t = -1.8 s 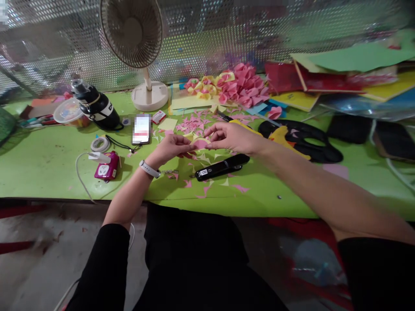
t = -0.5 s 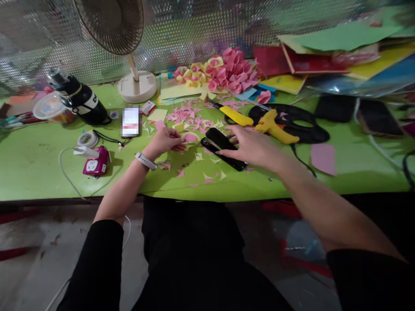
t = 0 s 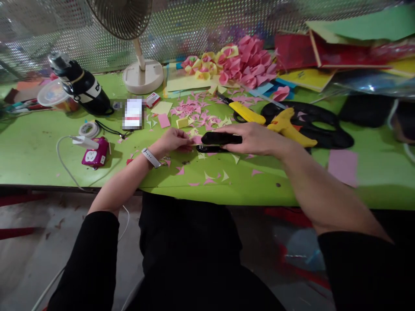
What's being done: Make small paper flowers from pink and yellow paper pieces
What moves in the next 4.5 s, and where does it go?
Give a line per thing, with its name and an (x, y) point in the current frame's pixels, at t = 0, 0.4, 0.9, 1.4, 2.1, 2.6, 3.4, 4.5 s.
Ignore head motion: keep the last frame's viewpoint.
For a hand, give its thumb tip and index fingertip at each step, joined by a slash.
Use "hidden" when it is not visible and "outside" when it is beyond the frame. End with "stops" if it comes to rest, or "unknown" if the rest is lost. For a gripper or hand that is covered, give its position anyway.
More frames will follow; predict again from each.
left hand: (195, 143)/(191, 144) (201, 148)/(194, 147) stops
right hand: (224, 146)/(209, 133) (223, 147)/(209, 133) (191, 121)/(189, 107) (190, 126)/(185, 115) (189, 129)/(185, 121) stops

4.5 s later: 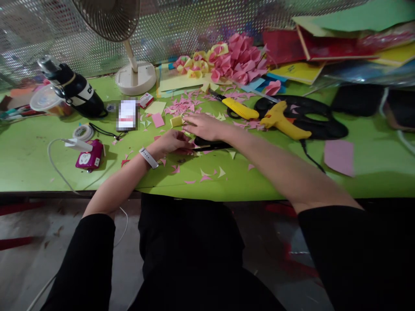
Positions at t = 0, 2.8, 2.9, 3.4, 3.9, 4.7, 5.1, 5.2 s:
black stapler: (213, 144) (216, 138) (216, 141) (215, 139) (210, 111) (199, 103) stops
pink and yellow paper flower: (191, 143) hidden hidden (197, 147) (193, 124) (182, 120) stops
left hand: (195, 148)/(188, 144) (214, 121)/(218, 113) (192, 116)/(194, 109) (196, 147)/(194, 142) (188, 130)/(189, 121) (181, 118)/(182, 121) stops
right hand: (181, 129)/(178, 120) (184, 125)/(181, 122) (187, 122)/(184, 122) (208, 149)/(206, 141) (204, 116)/(202, 107) (188, 124)/(188, 121) (188, 123)/(188, 124) (188, 124)/(188, 124)

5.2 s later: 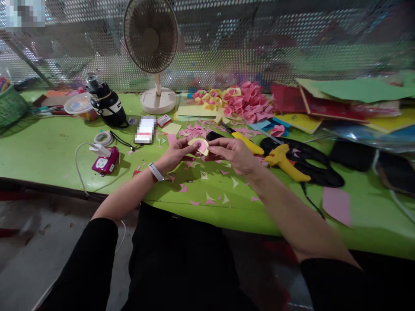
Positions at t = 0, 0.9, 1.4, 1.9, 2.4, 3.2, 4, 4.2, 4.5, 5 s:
left hand: (201, 145)/(198, 147) (198, 145)/(199, 145) (199, 147)/(199, 148) (200, 148)/(200, 148) (202, 149)/(201, 152) (204, 157)/(201, 156) (199, 147)/(200, 140) (198, 148)/(200, 142) stops
right hand: (205, 150)/(204, 149) (204, 152)/(207, 149) (203, 150)/(205, 151) (204, 151)/(206, 152) (202, 155)/(201, 144) (208, 151)/(209, 153) (200, 152)/(201, 154) (204, 148)/(205, 147) (204, 148)/(211, 138) (206, 145)/(205, 145)

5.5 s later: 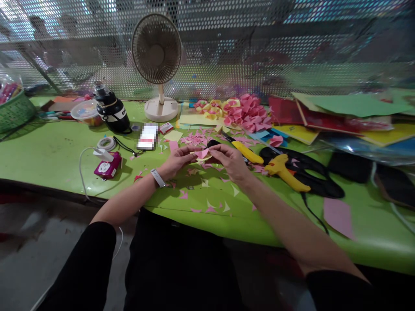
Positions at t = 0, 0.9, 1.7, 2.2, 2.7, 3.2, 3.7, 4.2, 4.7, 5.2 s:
pink and yellow paper flower: (202, 155) (203, 155) (203, 156) (203, 155) (205, 154) (204, 153) (202, 146) (204, 148) (206, 154) (208, 147)
right hand: (208, 152)/(207, 152) (208, 151)/(207, 152) (206, 155)/(207, 153) (207, 156)/(202, 155) (208, 155)/(204, 155) (205, 156)/(202, 151) (212, 149)/(210, 143) (212, 150)/(211, 144) (210, 154)/(209, 147) (210, 150)/(209, 147)

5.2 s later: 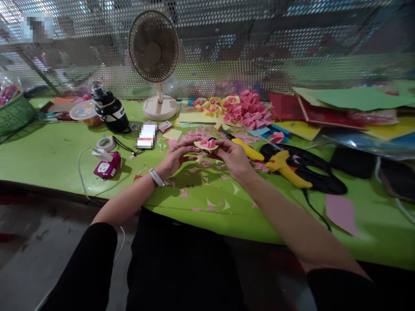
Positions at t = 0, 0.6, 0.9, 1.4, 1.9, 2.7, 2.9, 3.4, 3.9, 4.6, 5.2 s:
pink and yellow paper flower: (207, 145) (205, 148) (201, 154) (200, 155) (204, 156) (201, 156) (203, 152) (202, 152) (202, 151) (174, 133) (161, 143)
left hand: (194, 148)/(199, 140) (193, 148)/(197, 144) (197, 155)/(202, 148) (194, 156)/(202, 150) (196, 157)/(202, 153) (199, 165)/(204, 149) (201, 158)/(207, 146) (198, 153)/(199, 148) (198, 153)/(196, 154) (172, 139)/(170, 142) (158, 150)/(156, 153)
right hand: (209, 148)/(208, 145) (207, 149)/(208, 147) (205, 154)/(203, 151) (205, 156)/(201, 154) (207, 156)/(201, 156) (203, 163)/(196, 156) (206, 157)/(201, 156) (205, 155)/(203, 148) (207, 154)/(204, 149) (198, 163)/(197, 153) (179, 158)/(173, 155)

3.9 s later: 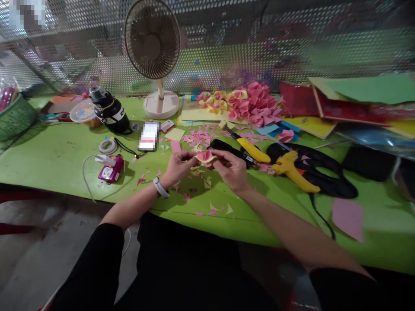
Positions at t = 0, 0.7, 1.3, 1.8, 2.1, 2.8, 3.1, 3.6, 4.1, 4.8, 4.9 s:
black stapler: (230, 151) (230, 151) (230, 151) (230, 151) (230, 151) (230, 151) (227, 153) (210, 139) (202, 133) stops
pink and yellow paper flower: (206, 157) (176, 137) (163, 147) (170, 160) stops
small pink paper square: (176, 146) (176, 146) (176, 146) (176, 146) (173, 145) (192, 151) (175, 133) (163, 126) (177, 135) (185, 138) (185, 138)
yellow utility knife: (252, 149) (252, 149) (252, 149) (252, 149) (252, 149) (252, 149) (252, 149) (252, 149) (239, 139) (229, 151) (229, 151)
left hand: (201, 159)/(199, 159) (174, 142)/(172, 145) (160, 153)/(158, 156) (165, 162)/(163, 164) (165, 163)/(163, 162) (194, 156)/(192, 151) (179, 137)/(174, 138) (167, 131)/(164, 133) (182, 140)/(178, 140) (185, 144)/(181, 144) (186, 145)/(182, 145)
right hand: (211, 160)/(207, 154) (201, 166)/(200, 156) (182, 161)/(176, 158) (192, 149)/(190, 149) (173, 145)/(174, 138) (192, 149)/(190, 145) (228, 156)/(230, 144) (211, 143)/(213, 142) (231, 143)/(229, 135) (239, 150)/(242, 147) (245, 152)/(249, 149)

